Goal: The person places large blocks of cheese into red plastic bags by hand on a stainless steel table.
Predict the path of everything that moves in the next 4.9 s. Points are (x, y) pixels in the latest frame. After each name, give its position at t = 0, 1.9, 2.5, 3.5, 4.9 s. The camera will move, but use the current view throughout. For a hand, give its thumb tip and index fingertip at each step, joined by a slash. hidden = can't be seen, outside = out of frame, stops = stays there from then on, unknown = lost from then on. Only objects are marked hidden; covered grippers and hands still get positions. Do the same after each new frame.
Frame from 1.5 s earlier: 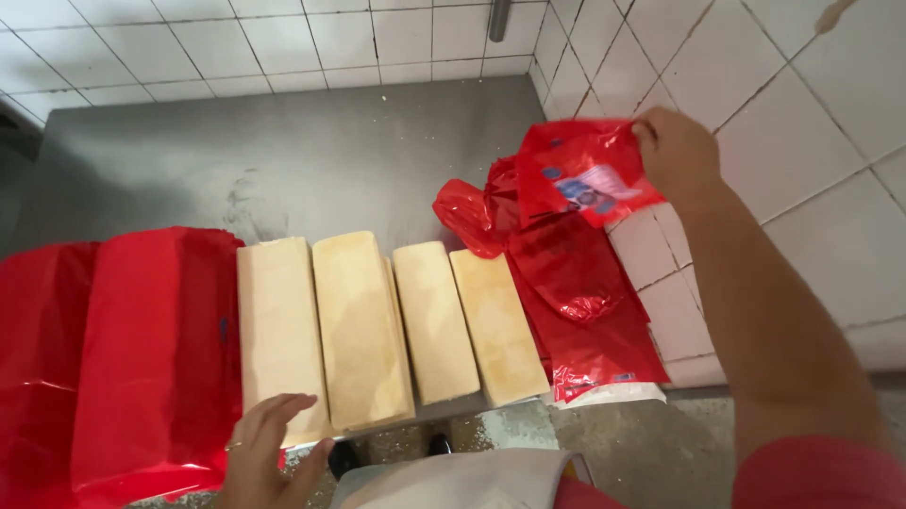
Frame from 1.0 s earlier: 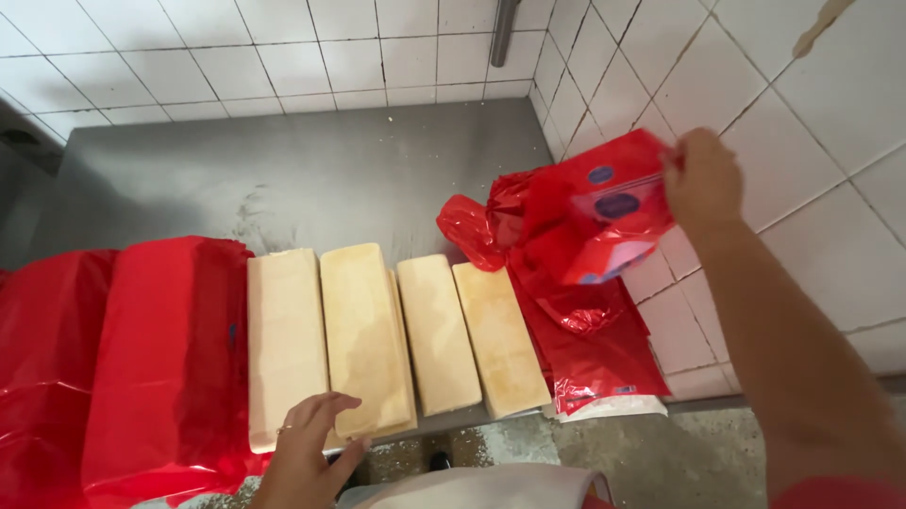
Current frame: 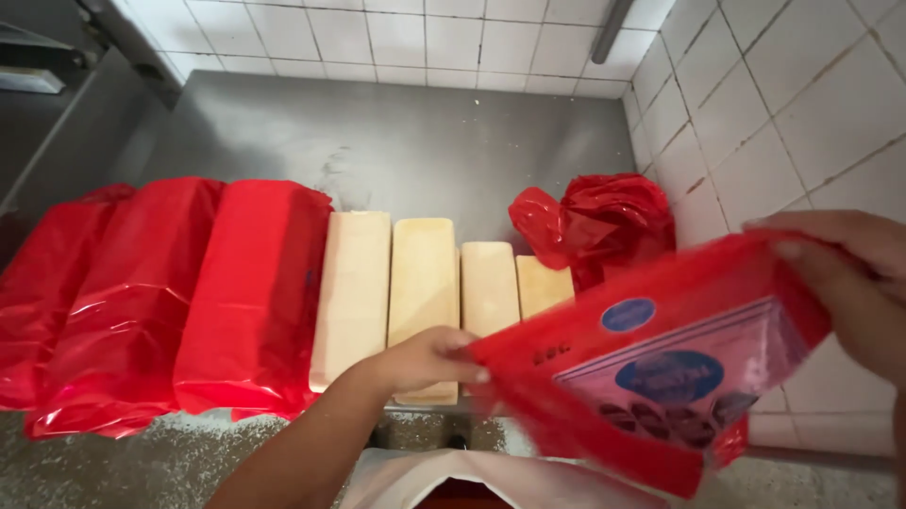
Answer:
red plastic bag with printed label: (651, 361) (145, 370) (245, 396) (295, 264) (497, 195)
pale yellow cheese block: (425, 300) (425, 300) (428, 307) (463, 261) (489, 291)
left hand: (483, 375)/(490, 371) (300, 434)/(282, 411) (399, 397)/(382, 406) (443, 208)/(429, 206) (478, 288)/(459, 252)
right hand: (779, 245)/(750, 236) (478, 341)/(468, 344) (436, 338)/(449, 335) (493, 330)/(517, 273) (551, 216)/(547, 203)

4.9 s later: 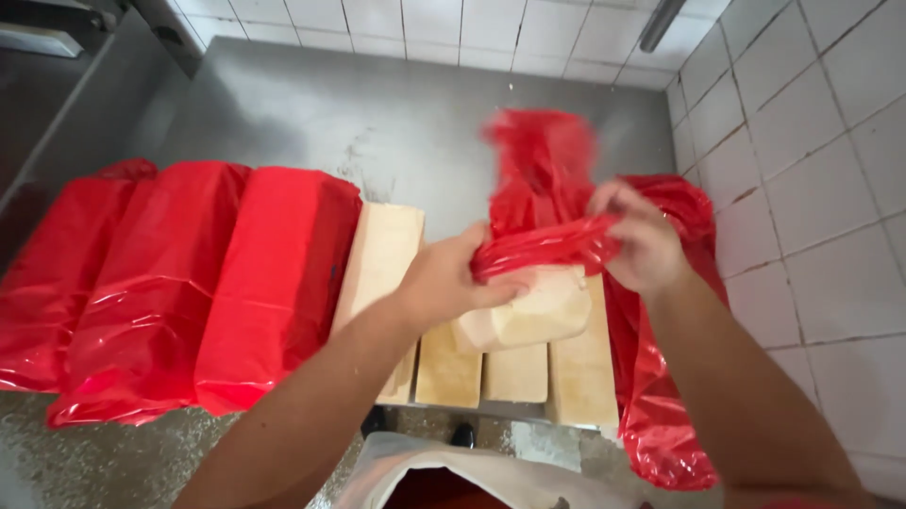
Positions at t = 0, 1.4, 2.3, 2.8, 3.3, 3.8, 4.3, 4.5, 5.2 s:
red plastic bag with printed label: (542, 198) (506, 282) outside (68, 280) (61, 242) stops
pale yellow cheese block: (527, 300) (507, 292) (123, 326) (149, 282) hidden hidden hidden hidden hidden
red plastic bag with printed label: (672, 389) (672, 389) (672, 389) (672, 389) (672, 389) (672, 389) (585, 389) (567, 431) (588, 375)
left hand: (520, 301)/(498, 259) (502, 332)/(479, 278) outside (27, 293)/(49, 266) (91, 306)/(47, 246) (287, 347)/(264, 305) (503, 411)/(503, 321) (482, 384)/(482, 377) (531, 464)/(519, 419)
right hand: (600, 225)/(596, 210) (499, 342)/(499, 303) (22, 374)/(36, 368) (70, 333)/(98, 286) (473, 358)/(470, 365) (618, 355)/(638, 348) (548, 407)/(527, 384) (628, 443)/(603, 416) (532, 436)/(528, 386)

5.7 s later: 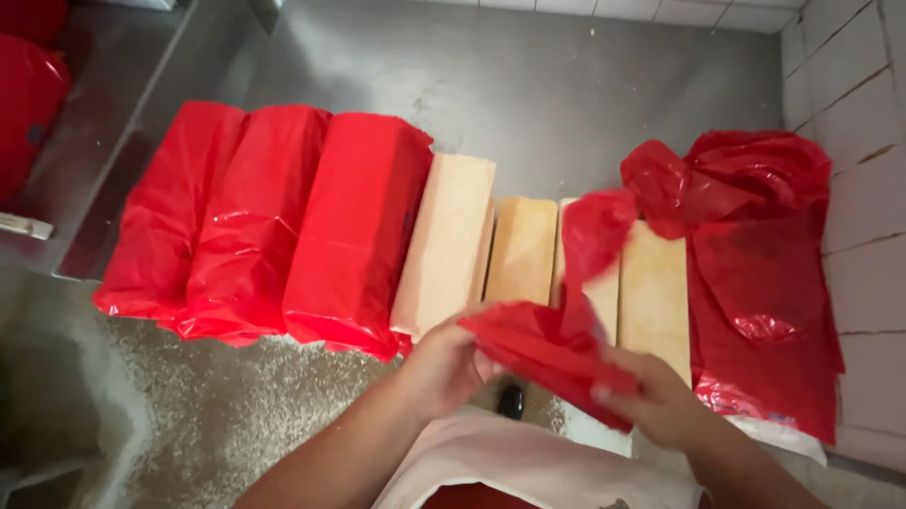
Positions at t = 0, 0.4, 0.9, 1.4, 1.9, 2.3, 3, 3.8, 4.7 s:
red plastic bag with printed label: (559, 325) (226, 310) (221, 268) (246, 260) (381, 151) (388, 145) (458, 134) (451, 162) (527, 200)
cream cheese block: (446, 243) (446, 243) (441, 233) (434, 224) (531, 201) (563, 201) (610, 209) (498, 291) (519, 266)
left hand: (497, 352)/(514, 335) (338, 344)/(328, 327) (363, 294)/(353, 293) (389, 295)/(371, 296) (543, 148)/(532, 138) (560, 140)/(531, 128) (613, 147)/(581, 134) (462, 269)/(454, 208) (470, 308)/(462, 255)
right hand: (603, 384)/(606, 382) (519, 303)/(506, 308) (483, 279)/(476, 283) (479, 267)/(468, 263) (548, 262)/(583, 217) (600, 210)/(598, 197) (648, 216)/(617, 212) (592, 233)/(601, 194) (564, 319)/(583, 256)

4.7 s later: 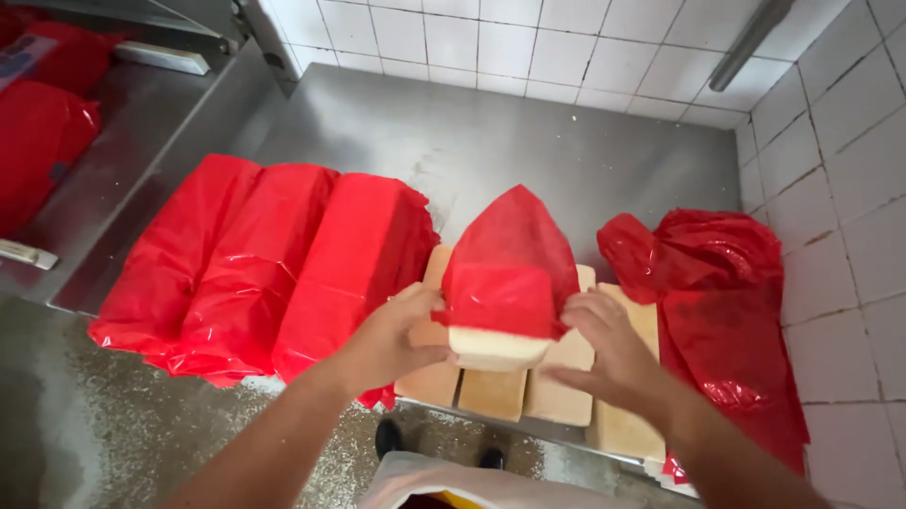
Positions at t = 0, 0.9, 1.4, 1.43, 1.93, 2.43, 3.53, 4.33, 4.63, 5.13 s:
red plastic bag with printed label: (510, 269) (511, 305) (511, 283) (508, 280) (515, 303) (515, 304) (245, 264) outside (94, 251) (98, 197)
cream cheese block: (500, 328) (506, 340) (509, 314) (507, 311) (514, 317) (513, 316) (297, 258) (38, 253) (123, 259) hidden
left hand: (454, 366)/(450, 315) (440, 402)/(455, 360) (503, 358)/(489, 285) (500, 357)/(484, 284) (525, 353)/(498, 276) (519, 362)/(472, 259) (225, 359)/(212, 250) (46, 254)/(89, 235) (102, 252)/(112, 227) (214, 284)/(206, 228)
right hand: (543, 381)/(561, 321) (524, 382)/(522, 371) (495, 366)/(494, 324) (495, 366)/(492, 326) (514, 357)/(521, 316) (502, 363)/(509, 324) (313, 360)/(315, 323) (3, 371)/(50, 325) (184, 380)/(187, 381) (456, 463)/(445, 457)

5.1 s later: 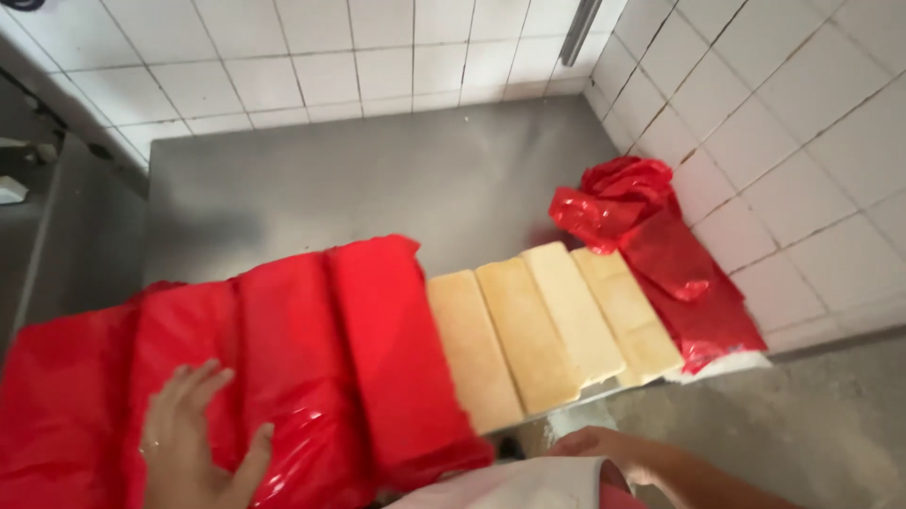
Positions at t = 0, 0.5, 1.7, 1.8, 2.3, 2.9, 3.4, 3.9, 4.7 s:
red plastic bag with printed label: hidden hidden (754, 138) (747, 135) (777, 286) (638, 327) (675, 364) (598, 395) (469, 353)
left hand: (267, 432)/(227, 375) (470, 414)/(443, 370) (574, 418)/(546, 378) (593, 404)/(559, 361) (628, 372)/(621, 355) (558, 385)/(559, 382) (641, 388)/(618, 353) (547, 398)/(541, 378) (481, 421)/(427, 395)
right hand: (562, 459)/(547, 461) (652, 381)/(641, 375) (814, 69)/(817, 59) (770, 98)/(776, 95) (812, 192)/(785, 199) (721, 223)/(715, 200) (664, 340)/(669, 326) (620, 325)/(617, 348) (572, 277)/(599, 245)

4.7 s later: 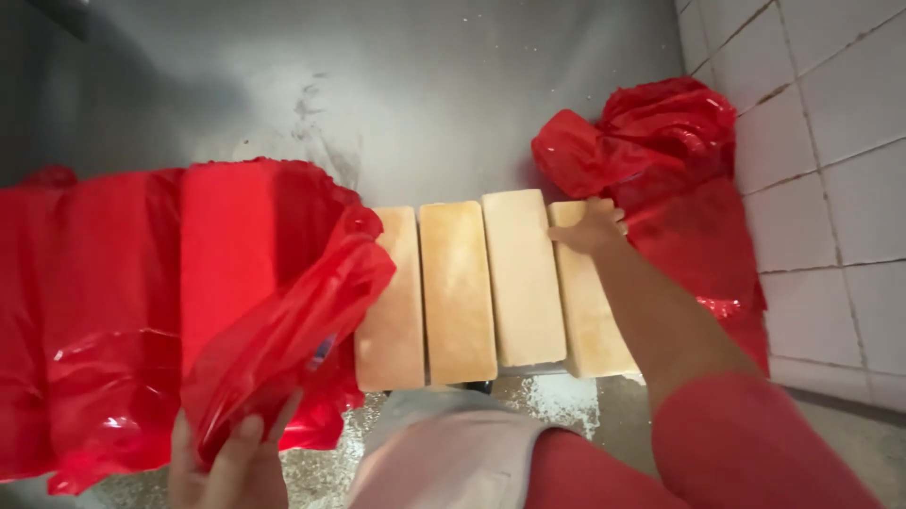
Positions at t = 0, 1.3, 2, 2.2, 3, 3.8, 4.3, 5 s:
red plastic bag with printed label: (290, 339) (376, 213) (396, 214) (386, 205) (387, 226) (392, 214) (391, 216) (408, 215)
yellow cheese block: (592, 290) (643, 366) (522, 284) (525, 269) (530, 294) (536, 276) (531, 268) (541, 280)
left hand: (263, 429)/(201, 388) (429, 281)/(408, 235) (507, 232)/(471, 195) (513, 219)/(470, 192) (538, 235)/(480, 203) (513, 210)/(484, 194) (494, 205)/(473, 196) (495, 215)/(477, 206)
right hand: (547, 232)/(599, 197) (675, 422)/(700, 321) (572, 212)/(567, 162) (538, 274)/(596, 202) (498, 328)/(558, 249) (512, 321)/(564, 256) (519, 320)/(575, 262) (607, 293)/(611, 281)

